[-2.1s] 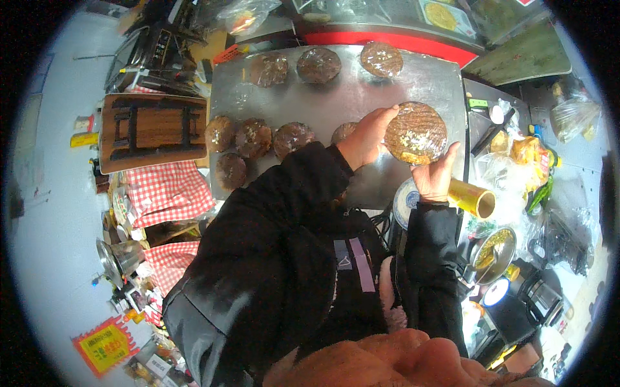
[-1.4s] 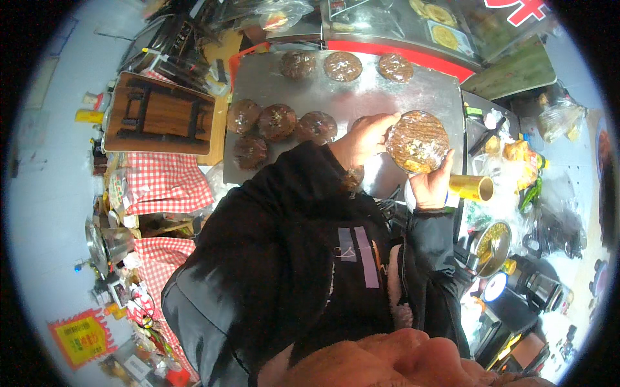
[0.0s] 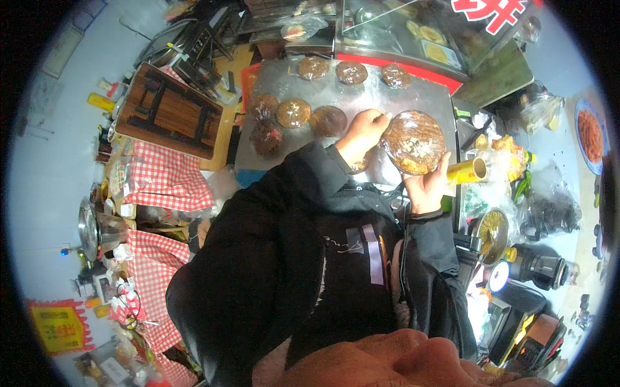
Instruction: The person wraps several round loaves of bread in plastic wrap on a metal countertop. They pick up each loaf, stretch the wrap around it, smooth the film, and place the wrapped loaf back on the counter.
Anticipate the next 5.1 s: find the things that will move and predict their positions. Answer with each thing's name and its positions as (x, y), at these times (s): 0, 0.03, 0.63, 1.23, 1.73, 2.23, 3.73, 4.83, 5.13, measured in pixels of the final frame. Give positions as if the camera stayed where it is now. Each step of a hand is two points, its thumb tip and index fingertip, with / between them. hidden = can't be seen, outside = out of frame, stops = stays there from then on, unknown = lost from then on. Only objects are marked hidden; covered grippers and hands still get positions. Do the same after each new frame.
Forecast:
round brown loaf in plastic wrap: (414, 142) (415, 144) (426, 154) (437, 147) (432, 143) (431, 141) (399, 122) (392, 118) (390, 120)
left hand: (386, 116)/(386, 118) (389, 119)/(391, 122) (399, 137)/(414, 120) (387, 124)/(394, 129) (402, 127)/(398, 134) (401, 125)/(402, 141) (375, 97)/(403, 101) (366, 92)/(394, 97) (364, 93)/(391, 100)
right hand: (450, 151)/(427, 133) (451, 153)/(429, 135) (457, 162)/(434, 146) (468, 161)/(448, 142) (461, 156)/(442, 138) (460, 155)/(441, 136) (443, 125)/(419, 115) (425, 134)/(423, 136) (423, 137)/(422, 140)

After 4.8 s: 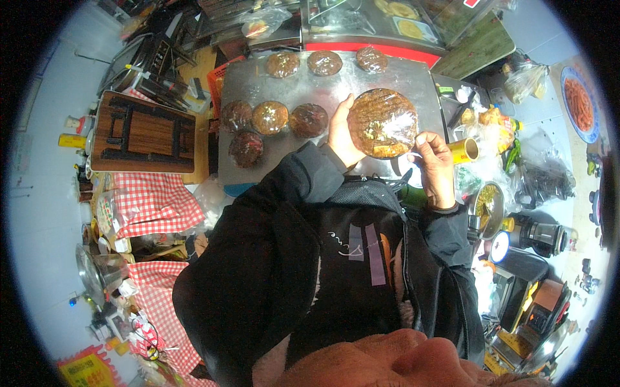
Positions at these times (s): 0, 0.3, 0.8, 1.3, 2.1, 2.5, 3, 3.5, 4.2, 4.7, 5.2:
round brown loaf in plastic wrap: (383, 123) (381, 126) (379, 129) (378, 130) (373, 135) (375, 134) (374, 129) (382, 130) (370, 120) (370, 125) (375, 120)
left hand: (351, 96)/(383, 98) (348, 98)/(379, 101) (347, 102)/(376, 104) (347, 104)/(378, 106) (343, 109)/(369, 110) (343, 108)/(372, 109) (344, 104)/(374, 106) (351, 104)/(380, 103) (335, 102)/(368, 97) stops
right hand: (420, 138)/(418, 139) (419, 142)/(417, 144) (417, 143)/(415, 143) (417, 138)/(413, 139) (410, 143)/(403, 142) (410, 141)/(399, 133) (438, 135)/(433, 118) (432, 124)/(403, 109) (407, 146)/(410, 130) (404, 145)/(400, 141) (400, 134)/(400, 126)

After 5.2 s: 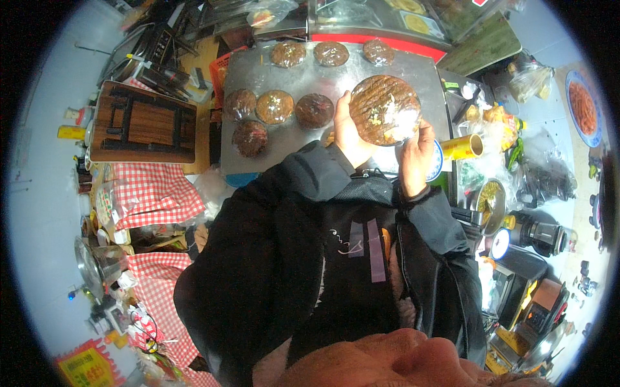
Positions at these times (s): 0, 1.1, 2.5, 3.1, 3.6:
round brown loaf in plastic wrap: (385, 110) (398, 109) (409, 108) (420, 85) (416, 74)
left hand: (350, 93)/(382, 89) (359, 92)/(391, 92) (391, 82)/(397, 91) (338, 100)/(352, 111) (323, 115)/(339, 121)
right hand: (410, 126)/(409, 118) (397, 135)/(407, 118) (430, 110)/(410, 103) (443, 85)/(428, 81) (436, 75)/(424, 73)

